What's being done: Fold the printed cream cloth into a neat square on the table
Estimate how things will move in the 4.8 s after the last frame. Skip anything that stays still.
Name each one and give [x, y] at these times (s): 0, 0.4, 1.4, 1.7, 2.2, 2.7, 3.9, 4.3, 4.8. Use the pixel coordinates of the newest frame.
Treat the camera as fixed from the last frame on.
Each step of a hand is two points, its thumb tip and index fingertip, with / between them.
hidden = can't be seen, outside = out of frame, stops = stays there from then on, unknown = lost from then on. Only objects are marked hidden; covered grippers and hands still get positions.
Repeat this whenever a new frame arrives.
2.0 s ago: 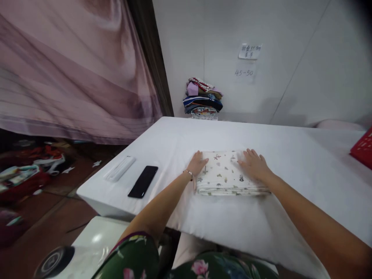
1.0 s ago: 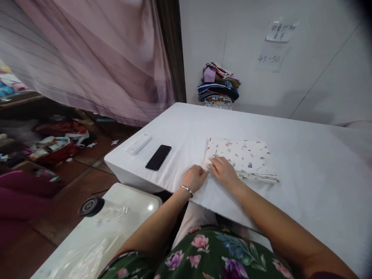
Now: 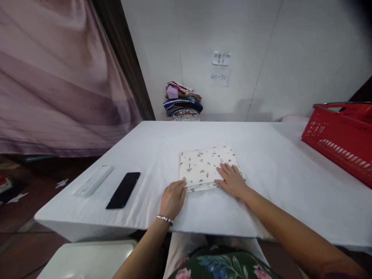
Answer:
left hand: [184, 189]/[187, 184] [200, 169]/[196, 163] [201, 170]/[194, 162] [199, 168]/[195, 162] [199, 173]/[195, 163] [198, 173]/[195, 163] [200, 174]/[196, 163] [202, 176]/[198, 165] [201, 162]/[196, 157]
right hand: [215, 180]/[215, 169] [217, 161]/[219, 153] [232, 161]/[237, 164] [236, 160]/[241, 165] [238, 170]/[243, 172] [240, 172]/[243, 174] [242, 172]/[244, 175] [233, 157]/[235, 159] [230, 150]/[233, 154]

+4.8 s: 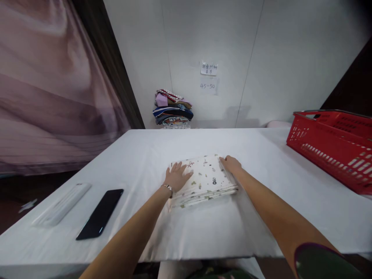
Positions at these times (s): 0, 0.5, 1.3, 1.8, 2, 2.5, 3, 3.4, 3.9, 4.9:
right hand: [221, 159]/[225, 163] [220, 154]/[223, 160] [209, 164]/[212, 156] [218, 167]/[219, 160] [228, 172]/[226, 167] [225, 191]/[219, 189] [225, 191]/[220, 188] [225, 191]/[220, 189] stops

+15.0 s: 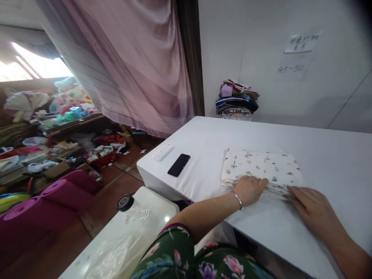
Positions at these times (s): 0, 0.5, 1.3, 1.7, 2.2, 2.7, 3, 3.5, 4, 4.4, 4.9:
right hand: [290, 200]/[285, 188] [294, 200]/[289, 188] [304, 199]/[295, 187] [308, 195]/[297, 188] [310, 202]/[297, 190] [301, 199]/[297, 190] [305, 196]/[297, 188] [304, 196]/[296, 188] [306, 197]/[296, 189] [314, 191]/[310, 182] [305, 177]/[311, 187]

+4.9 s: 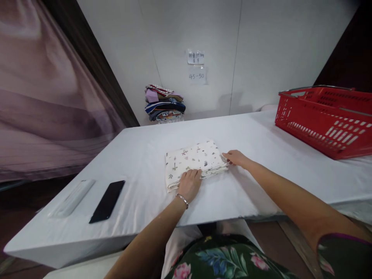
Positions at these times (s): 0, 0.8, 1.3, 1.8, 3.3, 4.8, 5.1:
left hand: [201, 179]/[202, 171] [221, 165]/[221, 167] [223, 162]/[223, 164] [225, 172]/[225, 169] [168, 192]/[169, 187] [185, 163]/[177, 157] [172, 158]/[168, 155]
right hand: [221, 155]/[226, 160] [225, 164]/[229, 169] [225, 165]/[228, 168] [225, 159]/[226, 164] [214, 177]/[210, 166] [202, 153]/[206, 145] [216, 141]/[217, 140]

